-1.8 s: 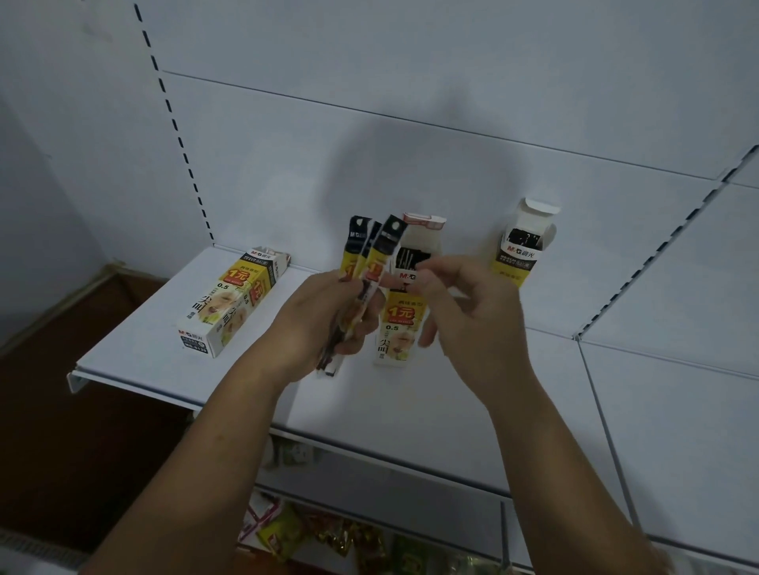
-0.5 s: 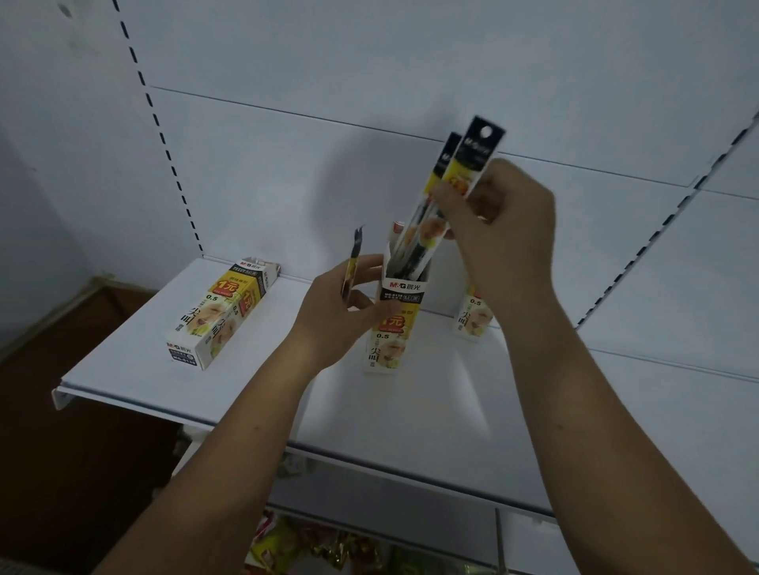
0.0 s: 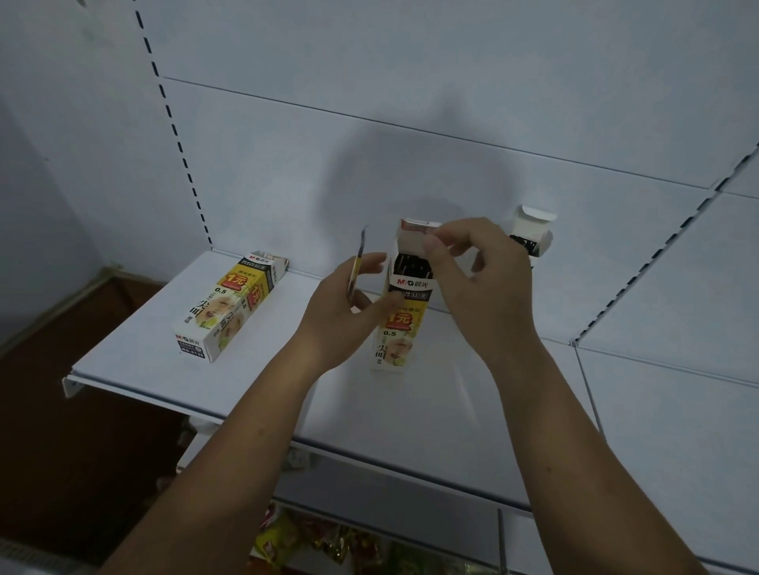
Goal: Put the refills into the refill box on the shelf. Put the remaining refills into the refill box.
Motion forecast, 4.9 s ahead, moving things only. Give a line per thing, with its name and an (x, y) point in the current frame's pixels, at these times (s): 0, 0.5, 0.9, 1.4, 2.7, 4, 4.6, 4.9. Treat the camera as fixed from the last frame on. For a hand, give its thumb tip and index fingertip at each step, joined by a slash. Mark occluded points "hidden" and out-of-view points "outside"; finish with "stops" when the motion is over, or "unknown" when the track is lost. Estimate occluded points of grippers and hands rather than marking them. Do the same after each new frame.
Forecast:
single packaged pen refill: (355, 273) (367, 313) (475, 233) (418, 255) hidden hidden hidden hidden
left hand: (395, 289)/(389, 261) (389, 284)/(396, 333) (392, 285)/(385, 271) (399, 316)/(390, 256) (603, 440)/(582, 375) outside outside outside
right hand: (429, 238)/(428, 240) (394, 287)/(385, 281) (499, 216)/(489, 229) (429, 232)/(439, 220) (654, 454)/(663, 427) outside outside outside

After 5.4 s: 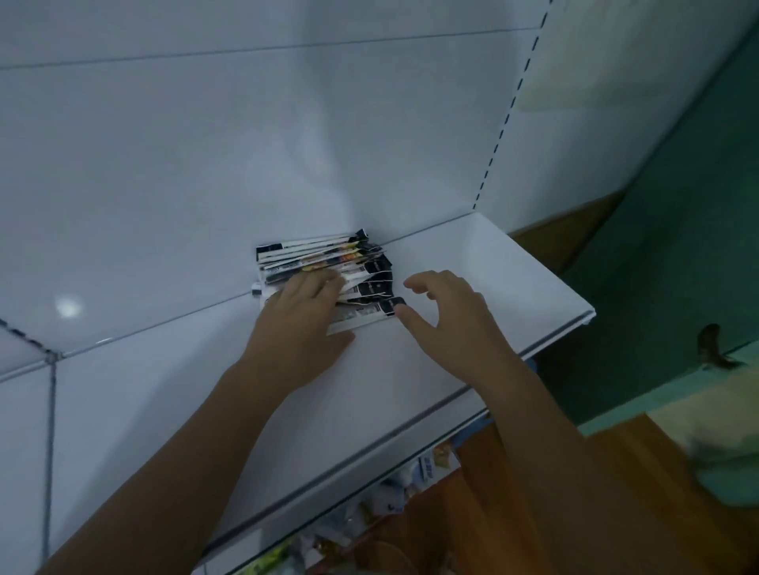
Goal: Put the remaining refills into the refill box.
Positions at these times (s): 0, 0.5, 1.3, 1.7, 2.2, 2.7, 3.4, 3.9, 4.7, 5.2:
bunch of packaged pen refills: (350, 308) (350, 308) (343, 307) (336, 313) (329, 305) (298, 300) (344, 291) (342, 300) (288, 300) (294, 305)
left hand: (349, 338)/(340, 281) (360, 336)/(343, 288) (344, 322)/(336, 298) (338, 326)/(336, 312) (332, 310)/(335, 317) (315, 283)/(321, 289) (391, 287)/(387, 265) (370, 291)/(373, 296) (305, 258)/(317, 291) (317, 268)/(333, 295)
right hand: (400, 305)/(404, 283) (414, 295)/(411, 285) (392, 323)/(389, 293) (377, 319)/(375, 282) (381, 300)/(390, 307) (415, 269)/(410, 278) (393, 249)/(380, 263) (383, 237)/(371, 256) (370, 305)/(364, 283) (366, 313)/(360, 296)

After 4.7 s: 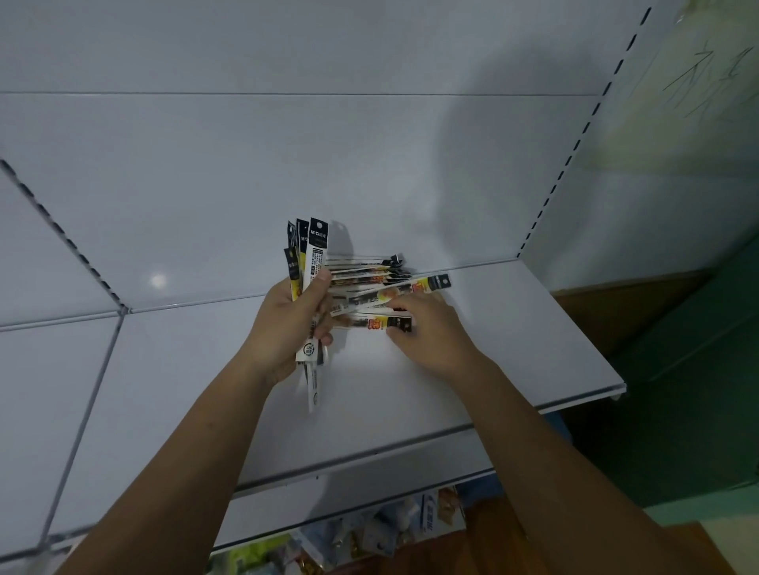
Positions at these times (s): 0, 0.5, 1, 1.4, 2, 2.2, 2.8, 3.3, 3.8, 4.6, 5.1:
bunch of packaged pen refills: (308, 302) (311, 308) (310, 306) (312, 305) (322, 292) (333, 291) (207, 364) outside hidden hidden hidden
pair of packaged pen refills: (368, 321) (373, 326) (378, 328) (400, 301) (409, 318) (413, 329) (314, 336) outside hidden hidden hidden
left hand: (329, 269)/(331, 299) (337, 279)/(342, 305) (329, 273)/(342, 288) (334, 280)/(337, 298) (330, 241)/(341, 272) (339, 234)/(347, 265) (219, 316)/(244, 364) outside unknown
right hand: (387, 327)/(387, 305) (381, 332)/(380, 316) (390, 335)/(390, 328) (414, 290)/(413, 284) (402, 291)/(385, 303) (412, 306)/(395, 310) (302, 325)/(282, 336) outside unknown

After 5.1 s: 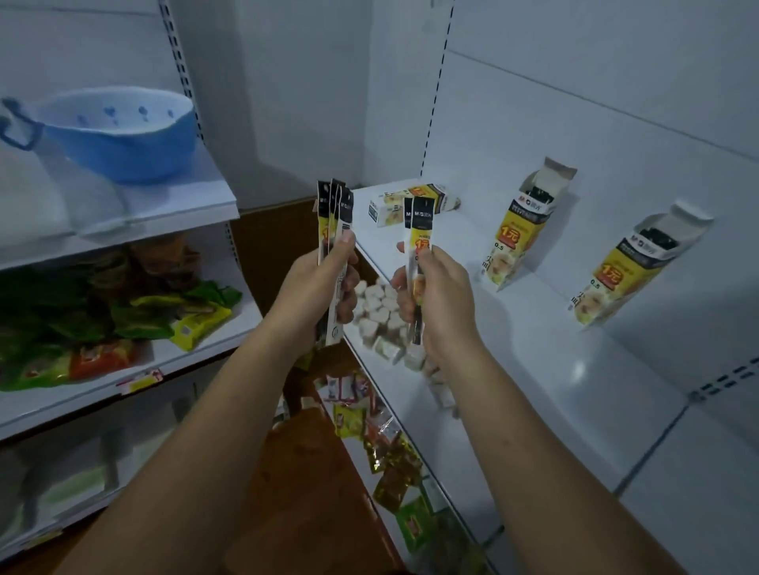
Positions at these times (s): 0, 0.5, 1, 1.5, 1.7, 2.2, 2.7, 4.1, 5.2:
bunch of packaged pen refills: (332, 261) (435, 201) (501, 190) (503, 196) (504, 196) (502, 197) (501, 197) (480, 181) (504, 194)
pair of packaged pen refills: (416, 268) (559, 172) (614, 133) (567, 153) (552, 164) (537, 193) (529, 185) hidden hidden
pair of packaged pen refills: hidden hidden hidden hidden hidden hidden hidden (564, 183) (545, 171)
left hand: (352, 233)/(355, 265) (459, 214)/(453, 210) (518, 217)/(526, 195) (516, 218)/(521, 207) (518, 218)/(523, 208) (520, 219)/(519, 208) (520, 219)/(521, 203) (495, 184)/(492, 198) (518, 218)/(528, 200)
right hand: (424, 255)/(401, 262) (558, 168)/(542, 164) (607, 139)/(603, 137) (562, 158)/(556, 157) (556, 160)/(560, 148) (535, 186)/(527, 189) (537, 182)/(525, 189) (584, 166)/(571, 175) (560, 151)/(558, 143)

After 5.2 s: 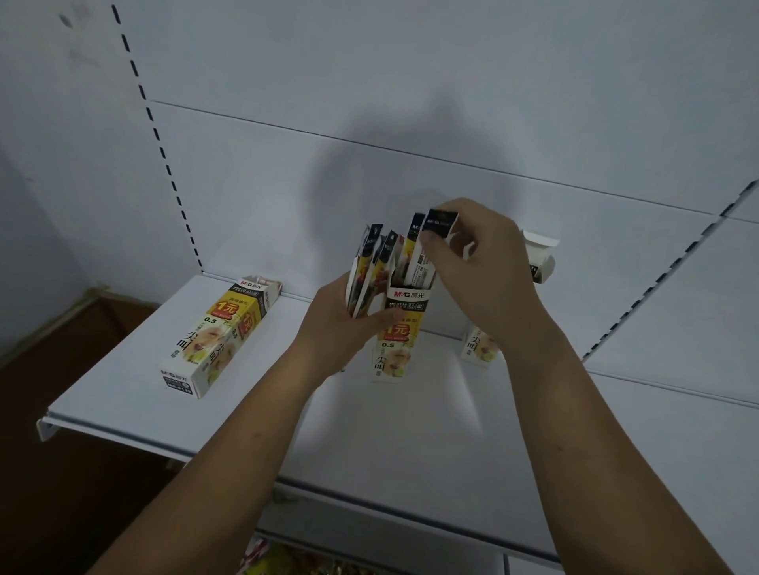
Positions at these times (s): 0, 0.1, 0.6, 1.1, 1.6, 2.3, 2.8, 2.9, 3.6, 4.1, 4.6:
bunch of packaged pen refills: (365, 287) (366, 287) (365, 289) (364, 291) (364, 289) (340, 308) (346, 302) (344, 302) (329, 300) (333, 304) (359, 283)
pair of packaged pen refills: (421, 261) (415, 270) (411, 275) (405, 278) hidden hidden hidden hidden hidden hidden hidden
pair of packaged pen refills: hidden hidden hidden hidden hidden (374, 327) (393, 328) (397, 328) (390, 330) (410, 315) (480, 204)
left hand: (400, 310)/(396, 283) (400, 311)/(396, 285) (398, 310)/(394, 288) (398, 312)/(392, 293) (399, 309)/(392, 285) (371, 309)/(384, 325) (375, 313)/(386, 303) (374, 313)/(384, 300) (363, 309)/(368, 297) (362, 296)/(375, 307) (405, 310)/(390, 268)
right hand: (425, 232)/(420, 224) (422, 246)/(416, 245) (416, 272)/(396, 264) (416, 278)/(398, 277) (422, 294)/(397, 293) (384, 306)/(379, 304) (406, 304)/(397, 305) (411, 302)/(398, 301) (400, 317)/(396, 299) (414, 302)/(408, 298) (481, 199)/(481, 188)

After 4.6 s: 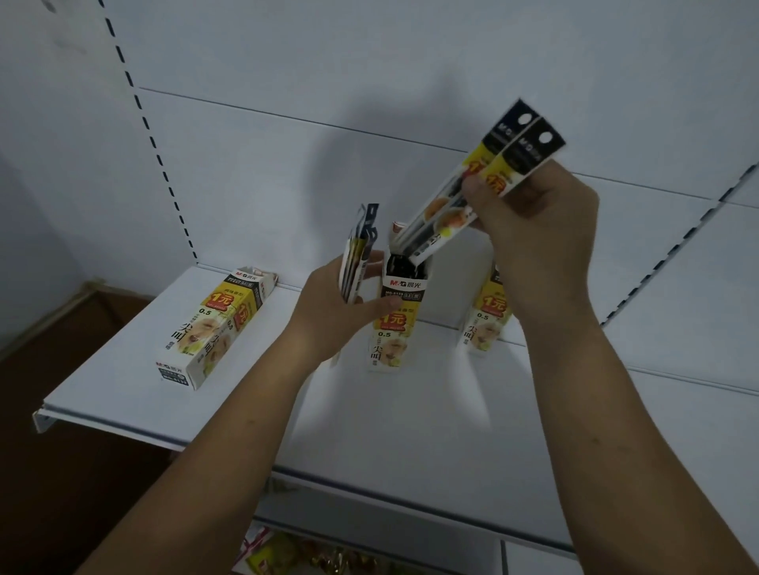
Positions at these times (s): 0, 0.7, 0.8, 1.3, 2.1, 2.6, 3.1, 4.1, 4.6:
bunch of packaged pen refills: (353, 273) (356, 278) (356, 277) (355, 279) (354, 281) (354, 282) (356, 282) (358, 280) (330, 307)
pair of packaged pen refills: (474, 190) (418, 244) (415, 245) (412, 262) (397, 261) (399, 259) (400, 258) (401, 272) hidden
left hand: (400, 300)/(384, 257) (400, 297)/(391, 261) (400, 297)/(390, 263) (397, 300)/(390, 265) (395, 302)/(388, 268) (396, 303)/(388, 267) (395, 303)/(389, 268) (394, 304)/(388, 268) (336, 295)/(369, 297)
right hand: (475, 185)/(475, 173) (406, 247)/(411, 243) (405, 246)/(407, 240) (405, 265)/(402, 268) (409, 262)/(402, 254) (403, 286)/(394, 224) (412, 248)/(404, 227) (374, 302)/(391, 282) (397, 281)/(394, 272)

